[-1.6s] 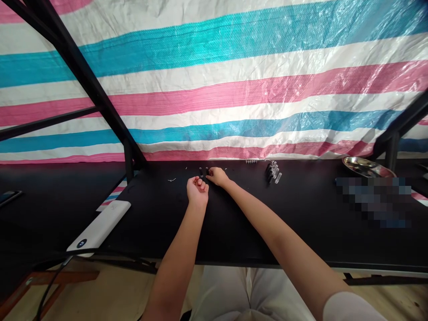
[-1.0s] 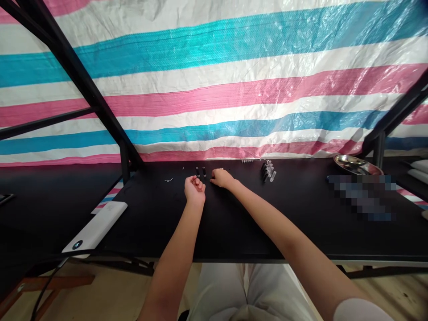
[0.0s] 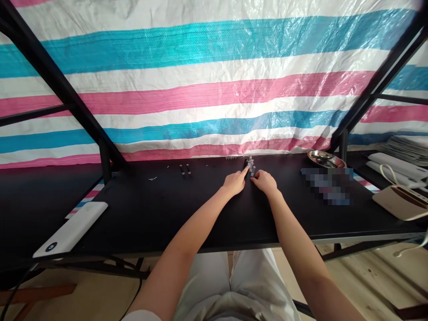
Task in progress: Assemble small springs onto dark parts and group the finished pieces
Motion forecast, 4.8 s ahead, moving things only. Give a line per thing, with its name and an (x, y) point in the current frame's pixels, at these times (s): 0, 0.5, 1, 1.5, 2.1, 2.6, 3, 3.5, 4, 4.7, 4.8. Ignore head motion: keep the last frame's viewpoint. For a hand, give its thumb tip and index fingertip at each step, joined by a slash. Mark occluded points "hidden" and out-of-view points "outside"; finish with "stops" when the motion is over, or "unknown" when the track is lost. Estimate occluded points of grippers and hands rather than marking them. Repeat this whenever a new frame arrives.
small dark cylindrical part: hidden (244, 174) (214, 178) (218, 179) (225, 183) (225, 184) (220, 182) (208, 177) (199, 171) (196, 168) (196, 168)
small silvery spring: (253, 175) (252, 173) (249, 176) (228, 181) hidden hidden hidden hidden hidden hidden hidden
left hand: (243, 180)/(248, 167) (243, 177)/(244, 175) (215, 177)/(214, 175) (220, 179)/(219, 177) (225, 186)/(226, 183) (224, 186)/(224, 182) (224, 184)/(223, 182) (213, 179)/(212, 179) (202, 175)/(200, 177) (199, 172)/(197, 175) (199, 172)/(197, 175)
right hand: (252, 178)/(255, 178) (251, 175)/(254, 175) (248, 179)/(248, 179) (232, 187)/(233, 187) (234, 186)/(234, 186) (228, 187)/(229, 186) (226, 187)/(225, 187) (228, 189)/(221, 183) (229, 188)/(222, 183) stops

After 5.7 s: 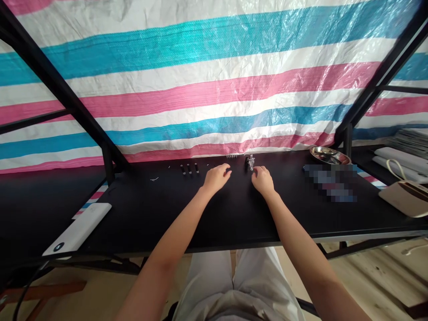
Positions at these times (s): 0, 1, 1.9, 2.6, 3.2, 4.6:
small dark cylindrical part: hidden (236, 171) (213, 174) (214, 173) (214, 174) (218, 176)
small silvery spring: (252, 168) (252, 167) hidden (225, 172) stops
left hand: (229, 173)/(231, 169) (237, 173)/(236, 170) (215, 175)/(212, 176) (216, 173)/(213, 174) (215, 173)/(212, 173) (220, 177)/(219, 176)
right hand: (255, 174)/(252, 169) (245, 176)/(248, 169) (241, 179)/(239, 170) (232, 182)/(225, 178) (232, 184)/(223, 182) (233, 180)/(226, 175)

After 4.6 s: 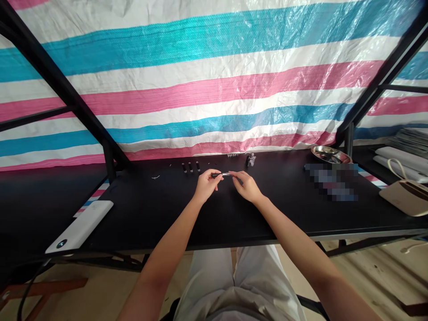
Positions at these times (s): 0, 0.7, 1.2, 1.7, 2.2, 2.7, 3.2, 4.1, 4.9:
small dark cylindrical part: (220, 175) (220, 176) (220, 177) (220, 178) (220, 179) (212, 174) (206, 166) stops
left hand: (222, 176)/(220, 174) (224, 177)/(221, 175) (224, 178)/(222, 176) (225, 178)/(222, 176) (225, 180)/(223, 178) (215, 176)/(215, 176) (209, 170)/(207, 171) (211, 171)/(207, 171) (215, 180)/(213, 185)
right hand: (235, 179)/(228, 174) (232, 184)/(225, 174) (231, 186)/(224, 175) (232, 184)/(224, 176) (230, 186)/(222, 180) (231, 187)/(224, 183) (231, 186)/(224, 183) (232, 186)/(225, 185) (233, 183)/(227, 181)

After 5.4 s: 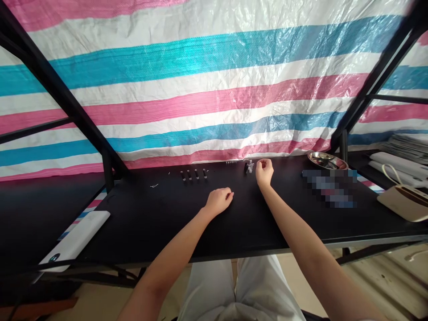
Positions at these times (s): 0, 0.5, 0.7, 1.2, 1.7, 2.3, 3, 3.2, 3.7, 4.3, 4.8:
small dark cylindrical part: hidden hidden hidden (240, 173) (218, 179) (219, 181) (218, 180) (218, 180) (218, 180) (225, 182) (227, 182)
small silvery spring: (251, 169) (251, 169) (250, 168) (250, 169) (250, 170) (229, 179) (228, 179) (228, 179) (226, 179) hidden hidden
left hand: (232, 194)/(230, 198) (243, 180)/(246, 166) (245, 176)/(247, 166) (240, 175)/(239, 173) (220, 181)/(218, 181) (222, 181)/(220, 182) (222, 181)/(220, 182) (222, 180)/(219, 182) (223, 180)/(220, 182) (226, 184)/(224, 185) (226, 185)/(225, 184)
right hand: (261, 163)/(260, 163) (254, 171)/(255, 169) (252, 171)/(253, 169) (250, 170)/(252, 171) (250, 172)/(251, 174) (235, 181)/(233, 180) (235, 180)/(231, 179) (234, 180)/(231, 179) (233, 181)/(228, 179) (231, 184)/(224, 178) (231, 184)/(226, 181)

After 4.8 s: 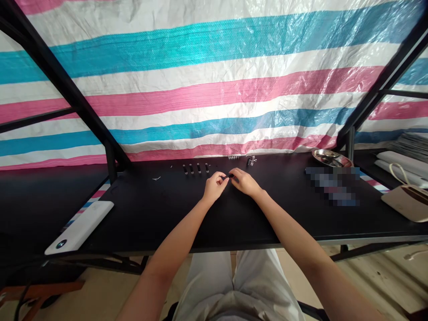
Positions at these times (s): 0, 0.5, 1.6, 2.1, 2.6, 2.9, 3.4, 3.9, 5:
small dark cylindrical part: (229, 176) (232, 174) (213, 167) stops
small dark cylindrical part: hidden hidden (246, 162) (246, 162) (246, 162) (246, 160) (242, 163) hidden (231, 181)
left hand: (228, 179)/(226, 178) (224, 183)/(225, 181) (223, 187)/(221, 192) (222, 188)/(221, 191) (223, 188)/(221, 191) (223, 187)/(221, 190) (226, 185)/(227, 181) (227, 182)/(230, 176) (228, 185)/(231, 180)
right hand: (233, 179)/(227, 175) (231, 176)/(229, 174) (214, 172)/(214, 172) (223, 175)/(222, 172) (246, 162)/(257, 155) (246, 161)/(247, 159) (240, 164)/(240, 161) (228, 182)/(221, 176) (232, 183)/(226, 171)

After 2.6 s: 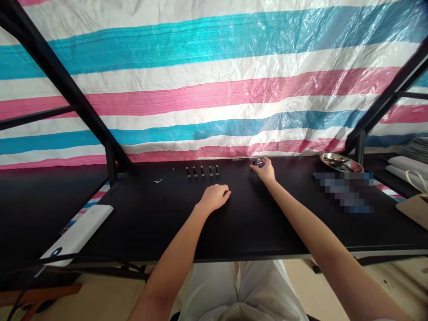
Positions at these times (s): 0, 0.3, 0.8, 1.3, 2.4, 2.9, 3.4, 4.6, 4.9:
small dark cylindrical part: (253, 164) (252, 163) (250, 167) hidden (239, 187) (238, 190) (236, 185) (223, 169) (223, 170)
left hand: (229, 193)/(226, 196) (228, 192)/(226, 195) (232, 190)/(233, 185) (233, 187)/(237, 180) (234, 190)/(238, 185) (235, 191)/(237, 187) (233, 187)/(233, 184) (225, 188)/(224, 191) (226, 188)/(225, 192)
right hand: (252, 165)/(263, 158) (251, 164)/(253, 161) (246, 167)/(246, 164) (235, 187)/(228, 181) (238, 188)/(232, 175) (237, 192)/(230, 177) (235, 189)/(233, 183) (222, 174)/(226, 174) (223, 175)/(225, 175)

